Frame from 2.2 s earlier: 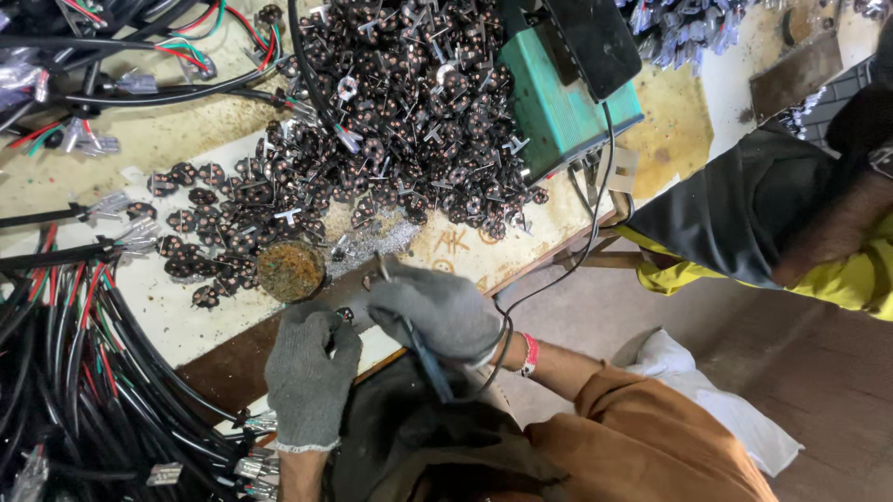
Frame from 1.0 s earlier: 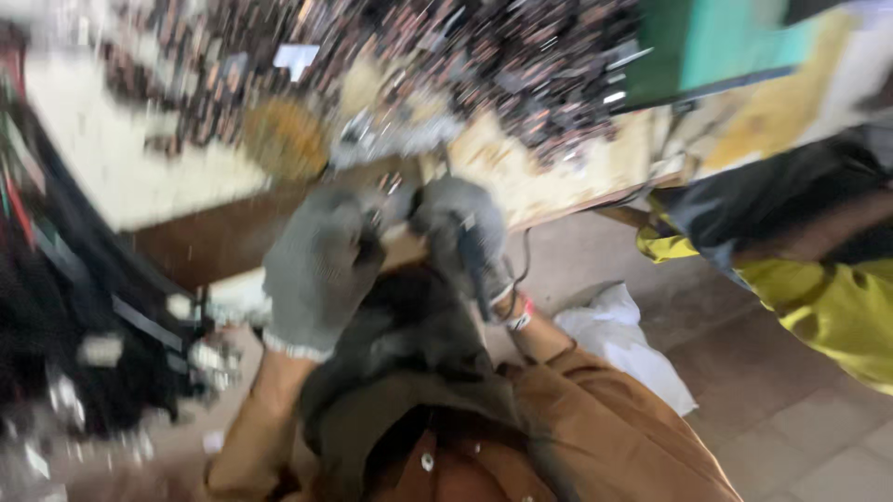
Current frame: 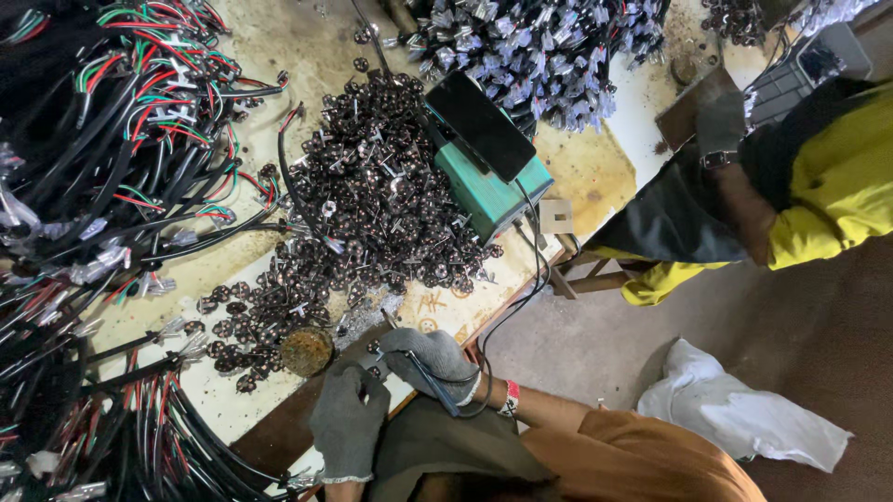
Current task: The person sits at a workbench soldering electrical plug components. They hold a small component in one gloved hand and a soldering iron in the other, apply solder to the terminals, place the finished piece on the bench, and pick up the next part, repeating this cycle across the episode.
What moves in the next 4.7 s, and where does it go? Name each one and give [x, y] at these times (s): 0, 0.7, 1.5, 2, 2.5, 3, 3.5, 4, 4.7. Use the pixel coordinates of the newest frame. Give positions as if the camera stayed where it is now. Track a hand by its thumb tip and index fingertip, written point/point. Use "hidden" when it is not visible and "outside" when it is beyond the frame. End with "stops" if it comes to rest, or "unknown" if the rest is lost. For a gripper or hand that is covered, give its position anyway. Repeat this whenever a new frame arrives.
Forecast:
blue-handled soldering iron: [427, 374] [424, 383] [425, 388] [427, 386] [428, 387] [428, 387] [429, 387] [430, 387] [446, 372]
right hand: [390, 360]/[387, 348] [383, 361]/[384, 349] [386, 367]/[381, 352] [386, 368]/[378, 351] [384, 368]/[380, 350] [385, 370]/[379, 353] [385, 371]/[382, 354] [389, 372]/[381, 354] [404, 371]/[397, 349]

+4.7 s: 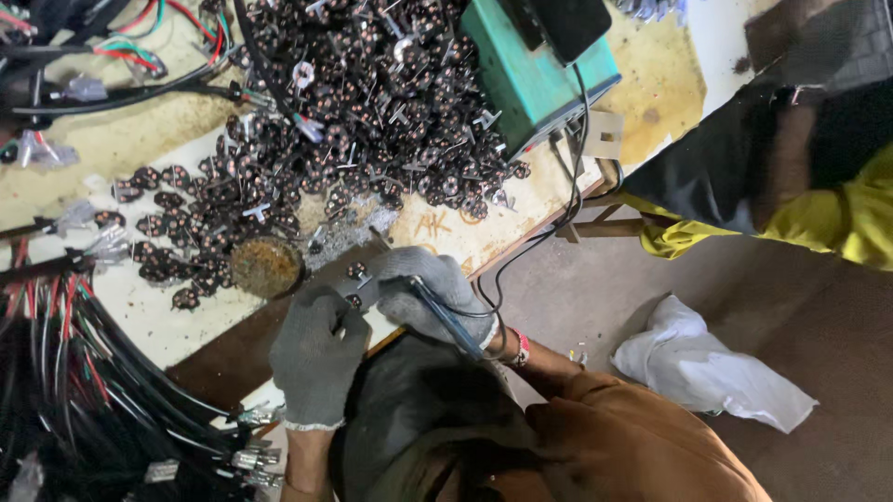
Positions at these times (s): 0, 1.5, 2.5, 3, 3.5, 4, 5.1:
blue-handled soldering iron: [440, 311] [461, 275] [441, 290] [418, 361] [505, 311] [442, 318] [474, 301]
black cable with red and green wires: hidden hidden hidden [220, 398] [354, 336] [361, 336] [392, 332]
left hand: [351, 312]/[341, 314] [315, 381]/[299, 349] [285, 397]/[276, 373] [353, 387]/[353, 367] [349, 349]/[345, 344] [352, 349]/[350, 336] [381, 343]/[377, 338]
right hand: [390, 304]/[384, 277] [406, 260]/[401, 235] [398, 263]/[377, 252] [381, 347]/[358, 346] [384, 303]/[402, 324] [374, 344]/[391, 286] [413, 327]/[410, 294]

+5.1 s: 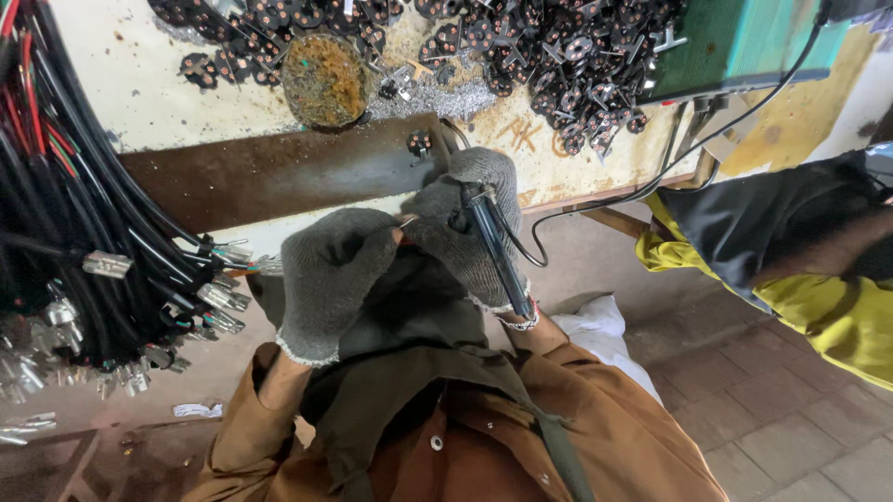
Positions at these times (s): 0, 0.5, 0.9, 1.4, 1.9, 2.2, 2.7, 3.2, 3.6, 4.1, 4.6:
blue-handled soldering iron: [490, 234] [472, 212] [481, 217] [477, 229] [479, 245] [468, 256] [472, 249] [473, 257] [472, 245] [467, 255] [484, 240]
black cable with red and green wires: [399, 227] [308, 138] [305, 175] [371, 184] [381, 188] [383, 200] [381, 195] [381, 202] [378, 195] [377, 206] [375, 192]
round black connector disc: [419, 142] [418, 145] [415, 157] [396, 168] [395, 169] [394, 173] [391, 169] [392, 179] [390, 172] [390, 184] [388, 170]
left hand: [390, 235]/[387, 228] [328, 135]/[313, 132] [327, 156]/[315, 149] [380, 183]/[380, 177] [384, 190]/[384, 175] [396, 197]/[384, 196] [388, 190]/[382, 183] [393, 197]/[384, 194] [390, 200]/[382, 193] [390, 209]/[383, 196] [384, 184]/[383, 190]
right hand: [416, 231]/[428, 196] [428, 171]/[461, 142] [441, 172]/[436, 132] [420, 238]/[454, 180] [444, 222]/[447, 206] [444, 227]/[441, 242] [432, 227]/[441, 207] [437, 241]/[440, 229] [426, 229]/[434, 205] [427, 235]/[434, 220] [444, 216]/[446, 195]

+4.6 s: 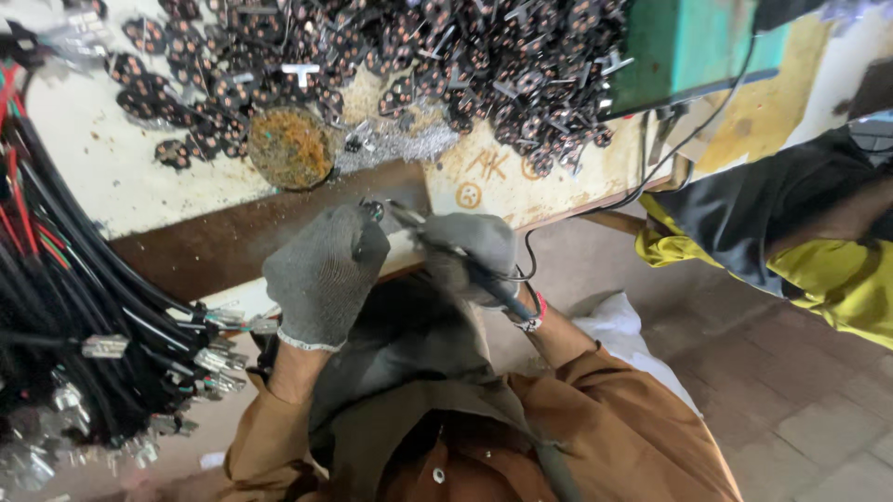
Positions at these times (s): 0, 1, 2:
blue-handled soldering iron: [472, 268] [437, 271] [409, 279]
black cable with red and green wires: [360, 234] [309, 237] [311, 246]
round black connector disc: [371, 211] [323, 212] [326, 223]
left hand: [368, 225]/[367, 231] [324, 233]/[316, 225] [330, 244]/[318, 237]
right hand: [429, 249]/[429, 229] [397, 231]/[392, 222] [385, 245]/[372, 217]

